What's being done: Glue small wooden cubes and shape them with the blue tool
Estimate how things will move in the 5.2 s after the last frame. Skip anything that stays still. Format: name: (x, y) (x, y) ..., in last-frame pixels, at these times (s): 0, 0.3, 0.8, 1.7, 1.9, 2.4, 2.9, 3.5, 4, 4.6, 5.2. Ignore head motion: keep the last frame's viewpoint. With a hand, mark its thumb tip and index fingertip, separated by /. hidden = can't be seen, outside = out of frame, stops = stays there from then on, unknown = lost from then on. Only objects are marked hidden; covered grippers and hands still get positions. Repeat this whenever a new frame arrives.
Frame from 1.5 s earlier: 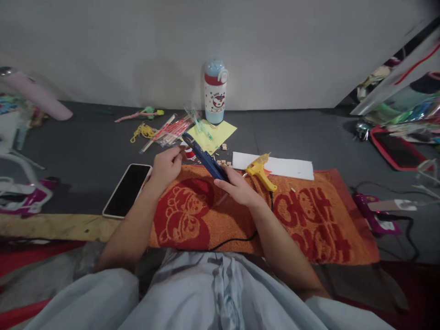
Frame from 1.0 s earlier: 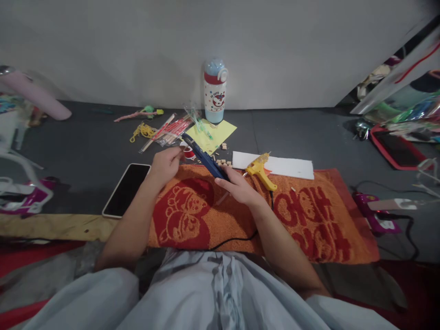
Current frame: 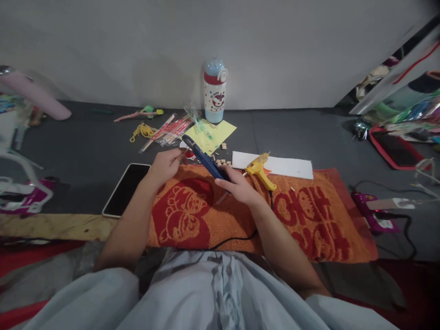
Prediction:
thin wooden stick: (174, 135) (176, 146) (165, 145) (171, 146) (175, 146) (181, 150) (179, 149) (179, 152) (178, 152) (177, 151) (174, 142)
left hand: (183, 155)/(186, 162) (192, 158)/(191, 154) (212, 172)/(211, 158) (208, 166)/(206, 160) (187, 156)/(185, 149) (179, 157)/(183, 161) (180, 155)/(185, 156) (184, 154)/(185, 163) unknown
right hand: (214, 179)/(214, 171) (214, 174)/(212, 167) (206, 179)/(203, 167) (208, 175)/(207, 166) (210, 177)/(210, 167) (208, 180)/(209, 168) (209, 184)/(209, 168) (214, 188)/(212, 167) (214, 188)/(213, 165) (215, 188)/(213, 166) (215, 182)/(214, 166)

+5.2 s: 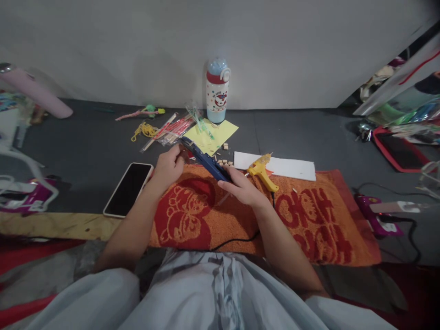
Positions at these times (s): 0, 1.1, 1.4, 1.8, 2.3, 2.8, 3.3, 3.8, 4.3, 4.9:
blue cutting pliers: (206, 161) (206, 161) (206, 161) (205, 162) (205, 154) (203, 153) (202, 155) (204, 153) (204, 158) (204, 158)
thin wooden stick: (176, 141) (176, 137) (174, 137) (173, 137) (171, 149) (169, 146) (168, 150) (171, 148) (182, 150) (188, 150)
left hand: (184, 153)/(190, 152) (185, 155)/(192, 158) (186, 154)/(190, 162) (186, 155)/(191, 161) (205, 164)/(203, 163) (216, 171)/(214, 162) (213, 170)/(211, 163) (209, 166)/(208, 161) (182, 155)/(186, 155) (187, 154)/(191, 161)
right hand: (217, 182)/(216, 167) (217, 181)/(216, 168) (217, 182)/(216, 168) (216, 182)/(215, 170) (210, 177)/(209, 169) (208, 178)/(204, 167) (207, 179)/(204, 169) (209, 176)/(207, 167) (210, 179)/(210, 168) (209, 178)/(207, 172)

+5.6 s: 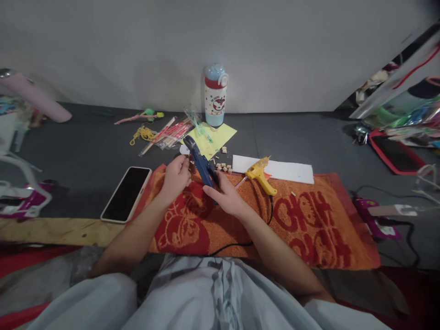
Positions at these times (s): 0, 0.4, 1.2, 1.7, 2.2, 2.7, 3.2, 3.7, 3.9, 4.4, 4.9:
thin wooden stick: (187, 159) (180, 148) (173, 139) (172, 139) (173, 139) (173, 139) (173, 138) (173, 139) (173, 139) (172, 139) (173, 143)
left hand: (190, 158)/(190, 166) (182, 155)/(186, 152) (181, 155)/(184, 150) (181, 155)/(184, 148) (181, 156)/(185, 150) (181, 155)/(185, 151) (182, 157)/(185, 163) (181, 157)/(184, 162) (182, 156)/(186, 159) (182, 157)/(184, 165) (183, 155)/(181, 164)

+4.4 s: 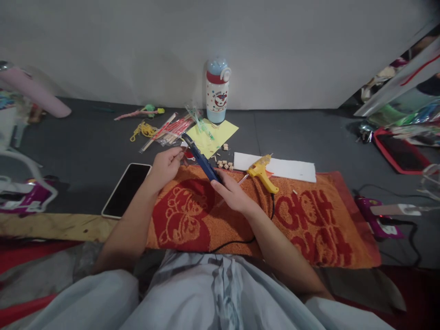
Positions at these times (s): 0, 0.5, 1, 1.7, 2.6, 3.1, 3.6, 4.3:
blue cutting pliers: (203, 162) (202, 162) (203, 163) (204, 165) (202, 163) (215, 152) (214, 153) (201, 164)
thin wooden stick: (173, 136) (174, 140) (173, 139) (173, 138) (174, 152) (174, 159) (167, 171) (166, 157)
right hand: (211, 181)/(208, 171) (211, 181)/(208, 173) (212, 180)/(207, 177) (215, 179)/(214, 188) (208, 186)/(212, 170) (220, 173)/(217, 169) (220, 172)/(217, 173) (208, 188)/(209, 170)

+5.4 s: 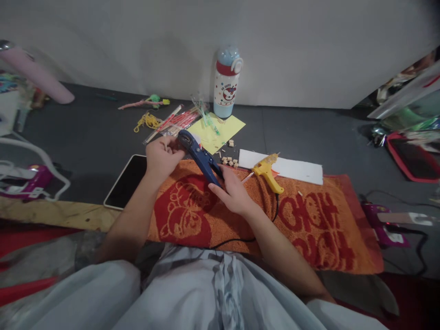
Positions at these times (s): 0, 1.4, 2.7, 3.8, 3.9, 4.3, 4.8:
blue cutting pliers: (203, 159) (214, 148) (216, 152) (207, 159) stops
thin wooden stick: (176, 145) (176, 145) (183, 138) (180, 133) stops
left hand: (185, 149)/(181, 148) (188, 145)/(185, 145) (186, 147)/(189, 141) (186, 151)/(187, 152) stops
right hand: (209, 184)/(212, 167) (221, 170)/(219, 168) (219, 173)/(218, 167) (214, 179)/(210, 169) stops

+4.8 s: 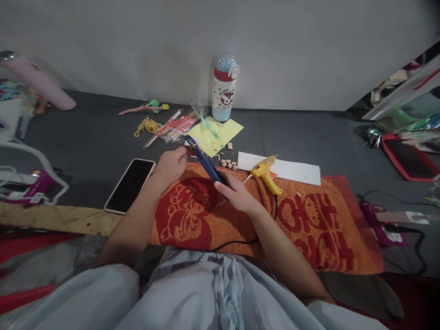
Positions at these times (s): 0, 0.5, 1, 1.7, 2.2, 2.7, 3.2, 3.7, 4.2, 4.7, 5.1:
blue cutting pliers: (206, 162) (208, 159) (210, 152) (206, 155) (209, 154) (207, 160) stops
thin wooden stick: (179, 135) (180, 145) (177, 144) (172, 148) (179, 147) (183, 149) (181, 144) (183, 149) stops
left hand: (185, 155)/(188, 158) (187, 152)/(188, 151) (218, 172)/(219, 164) (219, 175)/(215, 163) (214, 167)/(212, 165) (185, 152)/(189, 149) (185, 150)/(190, 151) (188, 152)/(192, 151) (190, 151)/(190, 153) (195, 150)/(193, 154) (194, 151)/(194, 150)
right hand: (214, 182)/(210, 172) (215, 177)/(213, 170) (214, 178)/(210, 166) (212, 182)/(208, 168) (215, 176)/(212, 167) (215, 180)/(213, 169) (217, 182)/(213, 167) (215, 183)/(217, 166) (219, 184)/(216, 166) (222, 187)/(219, 165) (222, 189)/(218, 167)

